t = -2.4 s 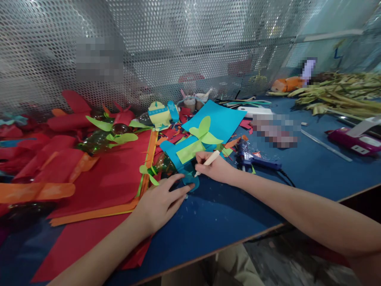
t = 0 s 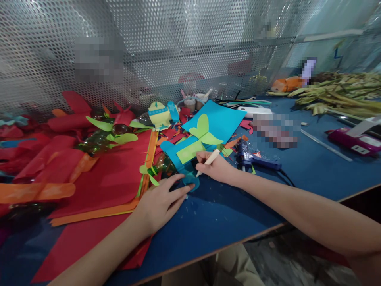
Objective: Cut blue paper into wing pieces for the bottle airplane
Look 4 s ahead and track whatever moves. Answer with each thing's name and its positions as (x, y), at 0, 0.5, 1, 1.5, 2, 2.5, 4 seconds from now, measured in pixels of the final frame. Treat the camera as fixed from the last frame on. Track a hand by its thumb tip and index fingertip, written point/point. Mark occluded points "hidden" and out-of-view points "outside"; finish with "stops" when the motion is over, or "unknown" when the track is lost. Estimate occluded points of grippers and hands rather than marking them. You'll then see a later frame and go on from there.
right hand: (197, 166)/(206, 165) (196, 166)/(204, 165) (194, 168)/(199, 165) (192, 166)/(201, 167) (191, 167)/(200, 167) (194, 167)/(202, 167) (188, 172)/(198, 171)

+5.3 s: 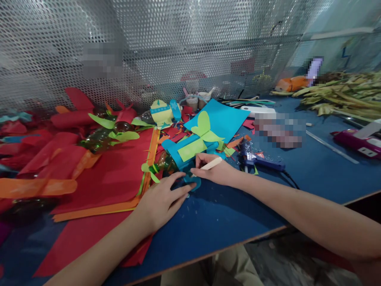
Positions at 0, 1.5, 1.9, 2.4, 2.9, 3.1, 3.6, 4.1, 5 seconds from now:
white marker pen: (208, 165) (209, 163) (212, 160) (219, 165) (226, 169) (224, 167) (224, 166) (234, 188) hidden
bottle airplane with blue wings and green tail: (184, 153) (185, 154) (184, 153) (181, 151) (181, 151) (181, 151) (181, 151) (181, 151) (154, 137)
left hand: (184, 193)/(194, 186) (184, 193)/(195, 186) (184, 193)/(194, 184) (172, 176)/(173, 172) (185, 181)/(189, 161) (190, 181)/(194, 161) (198, 181)/(202, 160) (196, 189)/(202, 158) (155, 150)/(151, 127)
right hand: (191, 172)/(200, 171) (194, 167)/(203, 167) (196, 163)/(206, 164) (199, 157)/(204, 162) (205, 155)/(216, 161) (200, 158)/(213, 163) (199, 158)/(210, 164) (199, 174)/(214, 179) (241, 144)/(242, 142)

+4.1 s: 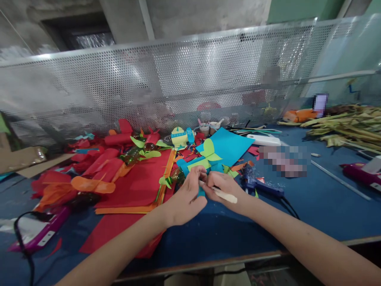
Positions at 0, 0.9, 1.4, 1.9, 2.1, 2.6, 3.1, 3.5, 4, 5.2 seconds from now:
white marker pen: (221, 194) hidden hidden hidden hidden hidden (248, 162) stops
bottle airplane with blue wings and green tail: (192, 168) (173, 156) (146, 161) (144, 164) stops
blue paper sheet: (227, 146) (227, 146) (224, 148) (217, 142) (214, 139) (214, 130) (186, 202) (200, 210) (199, 202) (200, 198)
left hand: (201, 199)/(207, 175) (173, 166)/(172, 149) (145, 165)/(144, 151) (196, 173)/(200, 168) (201, 171)/(203, 164) (191, 150)/(190, 143) (159, 212)/(166, 188) (177, 248)/(185, 221) (175, 231)/(172, 210) (179, 222)/(170, 212)
right hand: (203, 187)/(214, 192) (245, 168)/(246, 166) (232, 158)/(237, 157) unknown

